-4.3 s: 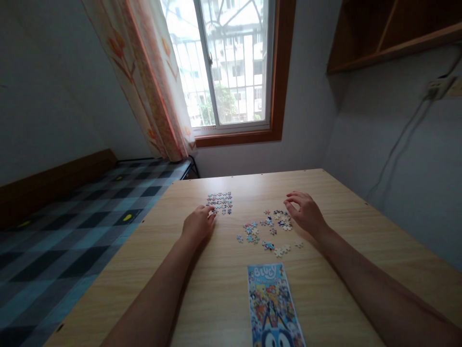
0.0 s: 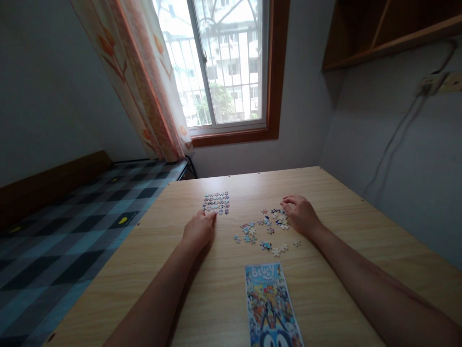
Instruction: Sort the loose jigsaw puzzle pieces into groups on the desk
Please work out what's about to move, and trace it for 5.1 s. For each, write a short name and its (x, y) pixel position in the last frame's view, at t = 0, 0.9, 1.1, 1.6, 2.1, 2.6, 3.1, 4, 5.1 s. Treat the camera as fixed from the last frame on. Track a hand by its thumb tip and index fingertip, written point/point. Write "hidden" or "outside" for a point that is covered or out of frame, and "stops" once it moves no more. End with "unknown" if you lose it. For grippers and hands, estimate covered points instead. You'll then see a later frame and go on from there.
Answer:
dark blue jigsaw piece: hidden (267, 223) (267, 223) (271, 216) (278, 213) (287, 221) (296, 230) (302, 217) (302, 217)
left hand: (212, 219)/(215, 215) (219, 226)/(212, 236) (218, 228)/(210, 238) (218, 229)/(210, 237) (218, 229)/(210, 238) (218, 229)/(210, 238) (218, 229)/(210, 238) (244, 238)/(247, 236) (245, 253)/(248, 249)
right hand: (283, 203)/(281, 206) (272, 227)/(266, 228) (272, 227)/(268, 229) (275, 220)/(272, 221) (283, 216)/(279, 215) (299, 237)/(291, 235) (302, 234)/(299, 236) (296, 210)/(304, 219) (299, 202)/(303, 210)

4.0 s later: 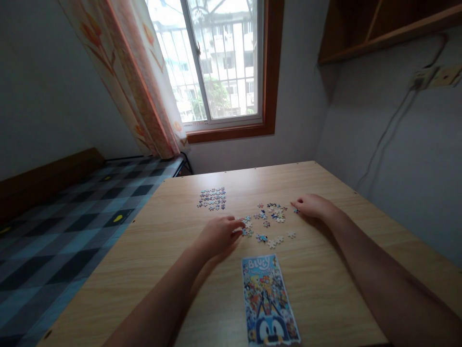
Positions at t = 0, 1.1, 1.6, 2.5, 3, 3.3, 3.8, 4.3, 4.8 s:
light blue jigsaw piece: (246, 233) (245, 242) (207, 212) (205, 210) stops
left hand: (241, 232)/(244, 230) (242, 246)/(244, 242) (208, 215)/(207, 213) (203, 213)/(205, 211) (204, 210)/(205, 210) (204, 210)/(206, 210) (203, 208)/(204, 208) (210, 214)/(210, 217) (215, 226)/(213, 234)
right hand: (292, 204)/(299, 212) (294, 196)/(298, 203) (294, 198)/(299, 205) (296, 201)/(300, 206) (296, 201)/(300, 206) (296, 201)/(300, 206) (296, 199)/(300, 204) (292, 197)/(291, 198) (302, 211)/(295, 209)

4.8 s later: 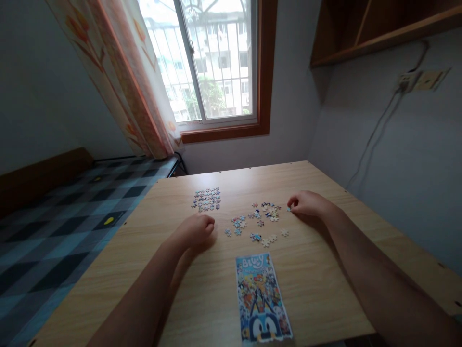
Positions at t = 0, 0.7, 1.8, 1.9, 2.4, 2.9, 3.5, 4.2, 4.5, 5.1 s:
dark blue jigsaw piece: (289, 208) (285, 204) (222, 214) (205, 209) (192, 216) (194, 213) stops
left hand: (209, 227)/(207, 236) (211, 224)/(208, 233) (219, 219)/(218, 224) (204, 211)/(202, 216) (188, 215)/(187, 217) (192, 214)/(193, 212) (192, 212)/(193, 211) (191, 213)/(193, 212) (191, 212)/(192, 212) (232, 229)/(235, 229)
right hand: (295, 210)/(289, 208) (287, 208)/(286, 208) (257, 211)/(252, 207) (268, 201)/(264, 200) (277, 195)/(273, 193) (271, 200)/(267, 199) (262, 210)/(258, 210) (254, 239)/(255, 240) (250, 240)/(248, 243) (257, 237)/(255, 237)

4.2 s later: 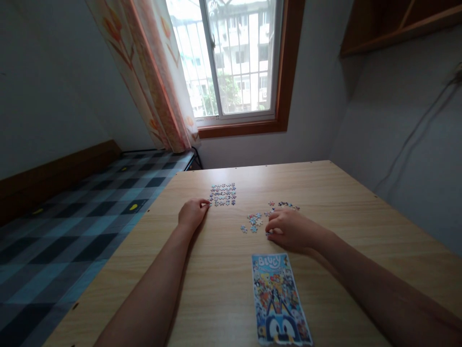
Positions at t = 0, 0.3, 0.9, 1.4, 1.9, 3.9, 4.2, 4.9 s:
blue patterned jigsaw piece: (269, 234) (262, 235) (263, 237) (259, 241) (205, 226) (210, 187) stops
left hand: (208, 205)/(209, 204) (207, 204)/(208, 204) (248, 224)/(251, 225) (255, 244)/(260, 248) (202, 228)/(203, 228) (206, 187)/(206, 188) (197, 182)/(201, 184) (195, 186)/(190, 191)
right hand: (270, 236)/(271, 238) (266, 237)/(264, 239) (274, 234)/(271, 234) (276, 235)/(273, 235) (310, 185)/(311, 191) (307, 191)/(306, 195) (298, 200)/(292, 199) (301, 206)/(298, 207)

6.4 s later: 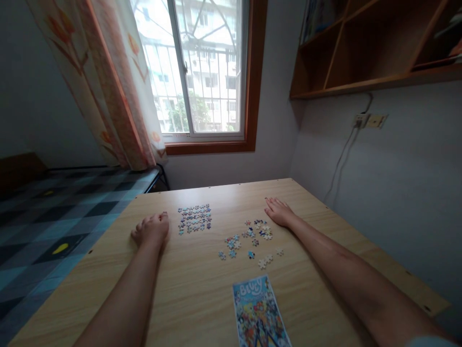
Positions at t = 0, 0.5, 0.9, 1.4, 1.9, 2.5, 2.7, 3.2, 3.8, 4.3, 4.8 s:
pinkish jigsaw piece: (248, 224) (248, 224) (248, 224) (248, 224) (248, 224) (248, 224) (248, 224) (268, 198) (266, 194) stops
left hand: (163, 213)/(160, 217) (163, 214)/(160, 218) (164, 214)/(160, 217) (166, 215)/(162, 218) (166, 216)/(161, 218) (167, 220)/(161, 218) stops

